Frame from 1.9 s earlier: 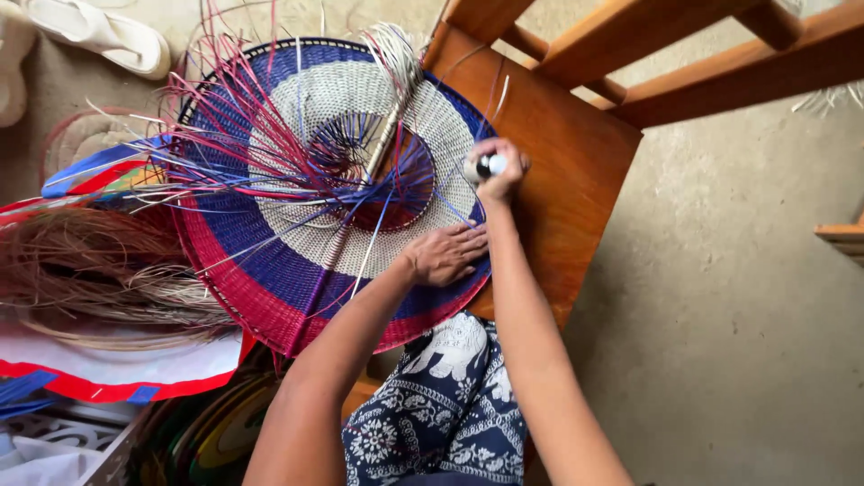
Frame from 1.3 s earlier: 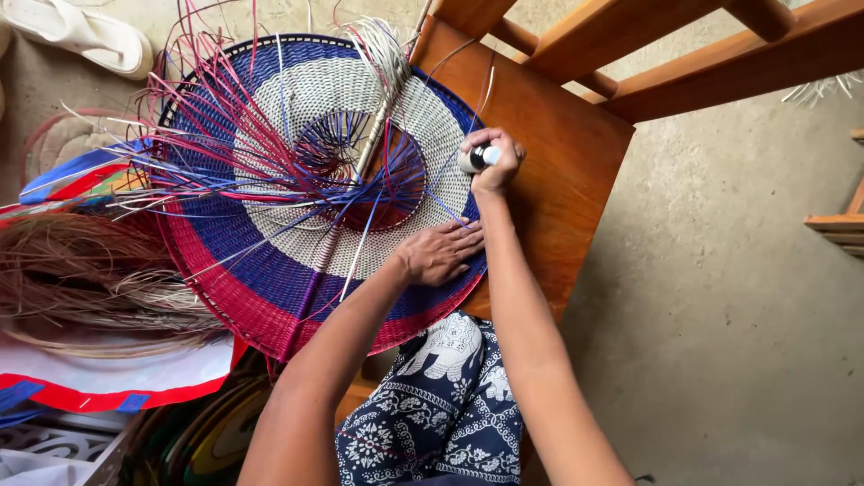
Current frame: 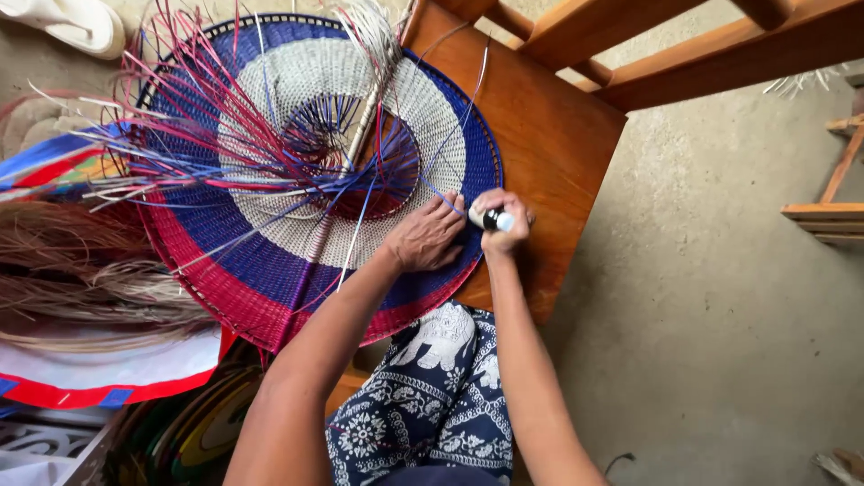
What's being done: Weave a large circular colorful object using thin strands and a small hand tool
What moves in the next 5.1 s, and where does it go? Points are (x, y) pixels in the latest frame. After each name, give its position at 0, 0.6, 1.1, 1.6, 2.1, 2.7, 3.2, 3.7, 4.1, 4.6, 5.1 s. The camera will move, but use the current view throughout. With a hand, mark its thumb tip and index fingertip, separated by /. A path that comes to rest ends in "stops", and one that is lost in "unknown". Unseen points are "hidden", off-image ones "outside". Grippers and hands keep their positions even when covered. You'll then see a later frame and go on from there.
round blue, white and pink woven piece: (337, 169) (330, 170) (329, 170) (330, 172) (331, 175) (296, 257) (353, 233) (332, 202) (340, 215) (309, 204) (321, 185)
small brown bottle with white cap: (491, 219) (480, 247) (481, 236) (501, 211) (485, 286) (429, 393) (490, 348) (518, 410) (507, 430) (523, 430) (510, 394)
left hand: (459, 252)/(466, 218) (452, 223)/(462, 192) (450, 226)/(460, 192) (452, 225)/(463, 190) (456, 253)/(452, 206) (216, 300)/(186, 276) (206, 320)/(195, 305) (222, 334)/(188, 313) (242, 339)/(239, 325) (179, 320)/(176, 306) (193, 306)/(181, 285)
right hand: (513, 199)/(489, 207) (498, 231)/(479, 234) (501, 222)/(480, 228) (528, 191)/(506, 189) (477, 242)/(467, 266) (423, 345)/(443, 366) (497, 312)/(496, 324) (533, 378)/(511, 376) (528, 399)/(503, 396) (545, 401)/(517, 394) (556, 362)/(508, 355)

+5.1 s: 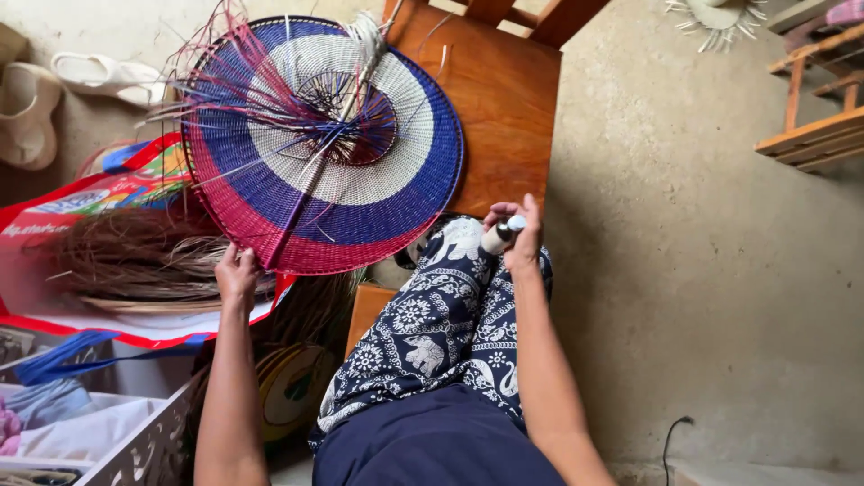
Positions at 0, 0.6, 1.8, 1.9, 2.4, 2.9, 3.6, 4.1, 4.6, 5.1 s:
round blue, white and pink woven piece: (332, 135) (318, 123) (334, 128) (331, 127) (330, 129) (330, 126) (333, 121) (333, 124) stops
small brown bottle with white cap: (502, 235) (439, 139) (423, 98) (428, 109) (416, 98) (425, 103) (441, 119) (419, 68) (411, 54) (403, 69)
left hand: (248, 241)/(237, 227) (211, 225)/(192, 209) (364, 92)/(361, 95) (365, 95)/(362, 93) (366, 100)/(364, 104) (369, 97)/(364, 91) (453, 178)/(457, 161) (455, 181)/(458, 155) (457, 182)/(460, 156) (458, 184)/(457, 168)
right hand: (529, 193)/(494, 205) (448, 112)/(430, 133) (425, 75)/(410, 95) (428, 85)/(415, 107) (418, 69)/(403, 94) (430, 77)/(415, 97) (443, 96)/(430, 116) (428, 45)/(412, 66) (417, 30)/(401, 56) (412, 43)/(396, 69)

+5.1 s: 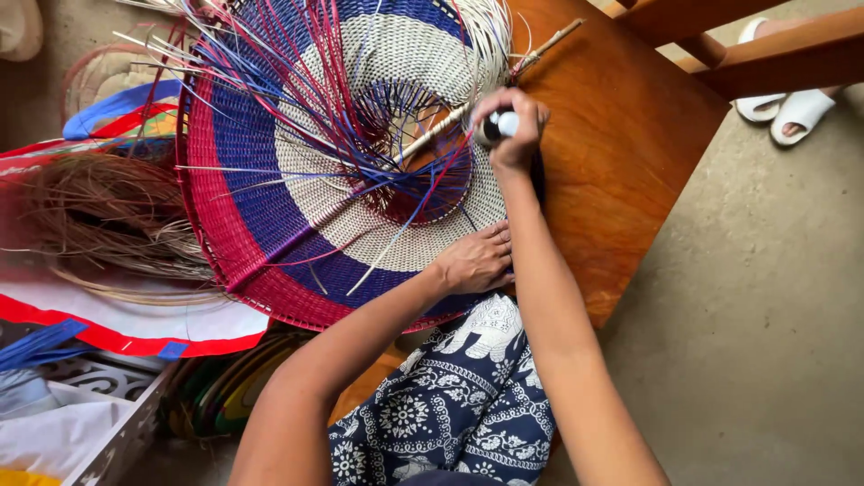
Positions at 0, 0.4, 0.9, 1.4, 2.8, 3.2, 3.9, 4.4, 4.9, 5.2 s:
small brown bottle with white cap: (494, 127) (507, 164) (513, 173) (486, 181) (484, 180) (528, 197) (502, 143) (504, 141) (513, 146) (534, 198)
right hand: (519, 96)/(483, 121) (530, 130)/(496, 150) (539, 144)/(505, 162) (495, 156)/(485, 108) (488, 154)/(478, 119) (550, 164)/(519, 185) (522, 102)/(492, 127) (525, 105)/(496, 126) (533, 114)/(501, 135) (539, 156)/(524, 176)

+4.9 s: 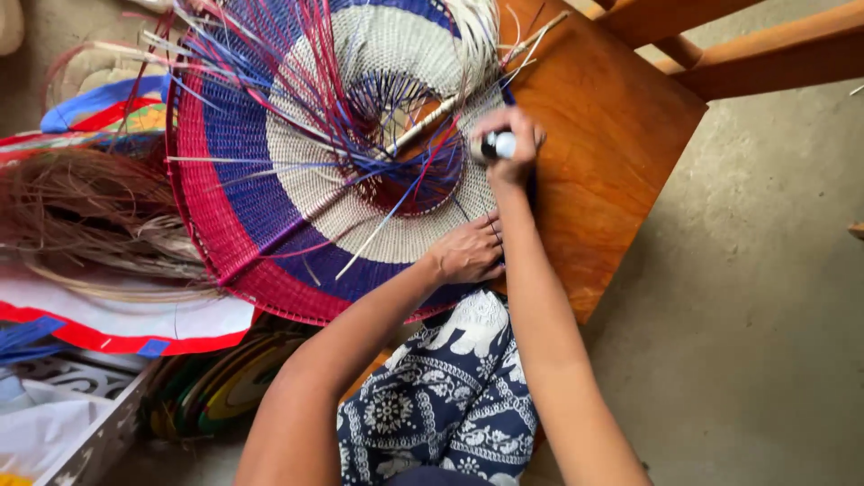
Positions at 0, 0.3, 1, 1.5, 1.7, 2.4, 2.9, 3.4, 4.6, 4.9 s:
round blue, white and pink woven piece: (367, 151) (370, 155) (367, 152) (368, 149) (368, 151) (372, 148) (373, 146) (386, 146) (389, 182) (392, 189)
small brown bottle with white cap: (494, 146) (515, 197) (517, 150) (516, 126) (506, 100) (529, 170) (540, 169) (546, 163) outside outside
left hand: (507, 268)/(506, 248) (511, 271)/(515, 244) (511, 266)/(525, 231) (512, 264)/(527, 228) (513, 263)/(526, 228) (515, 262)/(532, 226) (522, 259)/(536, 224) (493, 288)/(508, 257) (449, 331)/(469, 300) (433, 343)/(447, 317)
right hand: (513, 115)/(482, 135) (519, 156)/(506, 175) (544, 114)/(509, 137) (545, 90)/(509, 114) (533, 71)/(507, 91) (550, 131)/(522, 151) (558, 138)/(532, 150) (573, 138)/(540, 151) outside outside

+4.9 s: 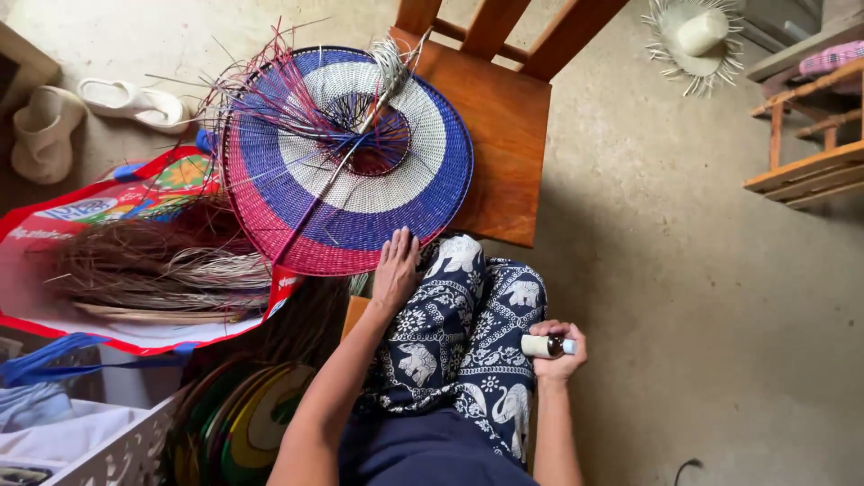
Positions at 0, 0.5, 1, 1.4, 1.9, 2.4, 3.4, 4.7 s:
round blue, white and pink woven piece: (356, 146) (368, 165) (386, 161) (375, 137) (381, 136) (378, 140) (367, 135) (353, 129)
small brown bottle with white cap: (547, 347) (545, 353) (547, 351) (546, 342) (542, 348) (540, 348) (541, 349) (506, 320)
left hand: (413, 267)/(417, 239) (426, 271)/(431, 260) (504, 189)/(501, 179) (500, 181)/(502, 151) (455, 268)/(460, 248) (465, 248)/(475, 229) (374, 278)/(394, 261) (331, 268)/(352, 253)
right hand: (575, 327)/(554, 335) (573, 333)/(551, 341) (577, 331)/(553, 338) (574, 322)/(551, 329) (571, 330)/(548, 339) (567, 325)/(544, 337) (566, 328)/(540, 330) (529, 289)/(501, 297)

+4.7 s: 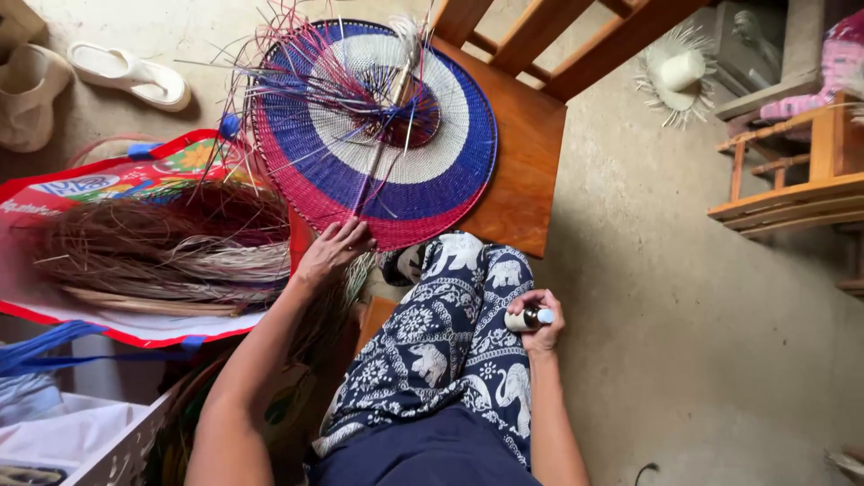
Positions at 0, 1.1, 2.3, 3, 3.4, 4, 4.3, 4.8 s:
round blue, white and pink woven piece: (385, 121) (395, 95) (406, 118) (397, 114) (398, 111) (396, 110) (397, 117) (398, 128)
small brown bottle with white cap: (528, 319) (466, 162) (443, 158) (473, 161) (466, 118) (464, 113) (479, 182) (535, 297)
left hand: (350, 258)/(373, 245) (429, 229)/(438, 214) (502, 203)/(505, 179) (451, 174)/(440, 142) (454, 175)/(440, 140) (454, 176)/(439, 141) (456, 178)/(440, 142) (464, 185)/(455, 158)
right hand: (552, 290)/(524, 297) (473, 142)/(459, 153) (449, 136)/(433, 153) (481, 142)/(465, 154) (477, 102)/(460, 115) (476, 96)/(459, 108) (489, 162)/(472, 176) (557, 279)/(534, 291)

